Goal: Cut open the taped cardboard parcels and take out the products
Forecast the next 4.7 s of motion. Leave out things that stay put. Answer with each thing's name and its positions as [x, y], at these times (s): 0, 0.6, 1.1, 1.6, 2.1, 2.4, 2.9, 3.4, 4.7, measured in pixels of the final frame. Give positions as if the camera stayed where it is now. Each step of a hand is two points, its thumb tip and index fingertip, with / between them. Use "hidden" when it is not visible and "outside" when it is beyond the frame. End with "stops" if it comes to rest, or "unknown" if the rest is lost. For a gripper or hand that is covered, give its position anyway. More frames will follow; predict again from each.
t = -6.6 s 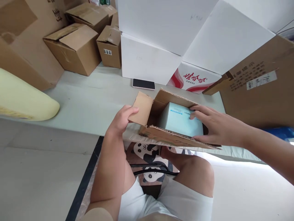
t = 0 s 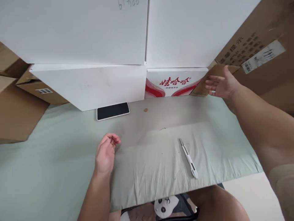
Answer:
plain brown taped cardboard parcel: [18, 112] [18, 112] [17, 114] [62, 119] [151, 146] [150, 148] [165, 148] [168, 148] [167, 151]
white utility knife: [188, 158] [188, 158] [188, 158] [188, 158] [188, 158] [190, 157] [220, 170] outside [203, 147]
left hand: [109, 138]/[114, 139] [58, 168]/[75, 164] [1, 192]/[23, 190] outside [96, 165]/[102, 139] [111, 159]/[117, 134] [132, 164]/[129, 143] [135, 167]/[132, 147] [132, 175]/[127, 146]
right hand: [226, 66]/[210, 82] [140, 109]/[138, 114] outside [48, 132]/[39, 128] [180, 148]/[184, 147] [186, 150]/[189, 144] [212, 161]/[219, 153] outside/[177, 209] [194, 136]/[198, 135]

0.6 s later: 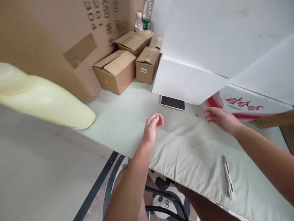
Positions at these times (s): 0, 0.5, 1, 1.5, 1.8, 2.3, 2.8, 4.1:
plain brown taped cardboard parcel: [115, 71] [117, 74] [136, 89] [192, 142] [188, 144] [207, 152] [213, 152] [217, 153]
white utility knife: [228, 177] [228, 177] [228, 177] [228, 177] [230, 174] [284, 196] outside [262, 170]
left hand: [160, 116]/[161, 120] [133, 112]/[136, 117] [112, 115]/[116, 120] [184, 127]/[181, 114] [190, 129]/[189, 117] [200, 142]/[199, 127] [200, 145]/[199, 131] [205, 147]/[199, 128]
right hand: [208, 108]/[204, 111] [104, 57]/[111, 63] [150, 93]/[144, 88] [229, 158]/[232, 160] [227, 166]/[230, 162] [275, 185]/[286, 183] [285, 186]/[273, 180] [251, 156]/[255, 157]

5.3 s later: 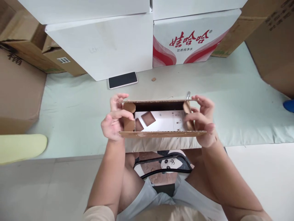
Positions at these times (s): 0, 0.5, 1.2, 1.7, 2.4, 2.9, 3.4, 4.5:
plain brown taped cardboard parcel: [160, 120] [166, 118] [149, 123] [156, 119] [149, 113] stops
white Su-per Meal box: [160, 121] [160, 121] [160, 122] [153, 113] [253, 156] [224, 167] [228, 206] [156, 7]
left hand: [104, 114]/[130, 123] [110, 119]/[125, 124] [92, 131]/[118, 133] [104, 128]/[122, 123] [78, 134]/[68, 123] [208, 206]/[181, 151] [195, 207]/[187, 167] outside/[141, 31]

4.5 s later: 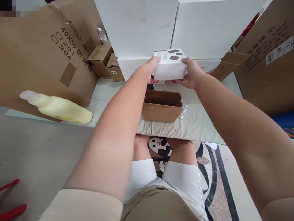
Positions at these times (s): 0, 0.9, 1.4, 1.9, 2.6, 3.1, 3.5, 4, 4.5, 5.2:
plain brown taped cardboard parcel: [162, 106] [162, 106] [162, 106] [162, 106] [192, 97] [229, 88] [224, 76] [202, 86] stops
white Su-per Meal box: [170, 64] [208, 77] [219, 81] [217, 80] [210, 76] [210, 76] hidden hidden hidden hidden
brown cardboard parcel with small white label: [115, 68] [115, 68] [115, 68] [115, 68] [115, 68] [115, 68] [115, 68] [115, 68] [115, 68] [113, 76]
left hand: [161, 57]/[163, 68] [137, 118]/[136, 115] [134, 120]/[132, 122] [136, 120]/[134, 121] [138, 119]/[137, 114] [137, 118]/[137, 114] [136, 118]/[136, 115] [137, 119]/[136, 115] [139, 122]/[138, 116] [139, 123]/[137, 117]

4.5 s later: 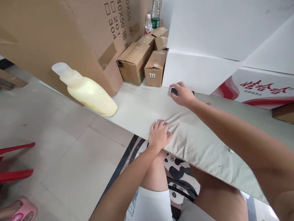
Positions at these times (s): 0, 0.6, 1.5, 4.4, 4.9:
brown cardboard parcel with small white label: [155, 68] [153, 68] [216, 130] hidden hidden
left hand: [169, 132]/[169, 125] [169, 134]/[168, 125] [166, 131]/[164, 126] [181, 109]/[176, 108] [176, 104]/[176, 108]
right hand: [172, 94]/[169, 87] [147, 78]/[148, 68] [246, 142]/[232, 124] unknown

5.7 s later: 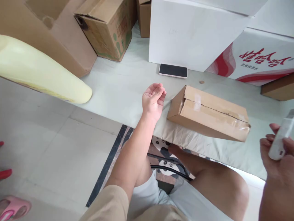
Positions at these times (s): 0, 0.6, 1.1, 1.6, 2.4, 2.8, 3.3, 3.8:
white utility knife: [283, 136] [293, 107] [264, 92] [258, 98] [260, 110] [253, 134] hidden hidden
brown cardboard parcel with small white label: [209, 114] [209, 114] [209, 114] [200, 111] [200, 110] [208, 113] [202, 126] [212, 121]
left hand: [164, 83]/[158, 86] [159, 83]/[152, 87] [165, 80]/[157, 87] [188, 101]/[188, 91] [183, 102]/[191, 96] [183, 98]/[183, 94] [189, 114]/[189, 117] [188, 103]/[178, 106]
right hand: [277, 143]/outside [257, 119]/[284, 96] [243, 93]/[224, 100] [220, 99]/[215, 99] [222, 107]/[219, 107] [248, 131]/[253, 127] [262, 130]/[252, 132] unknown

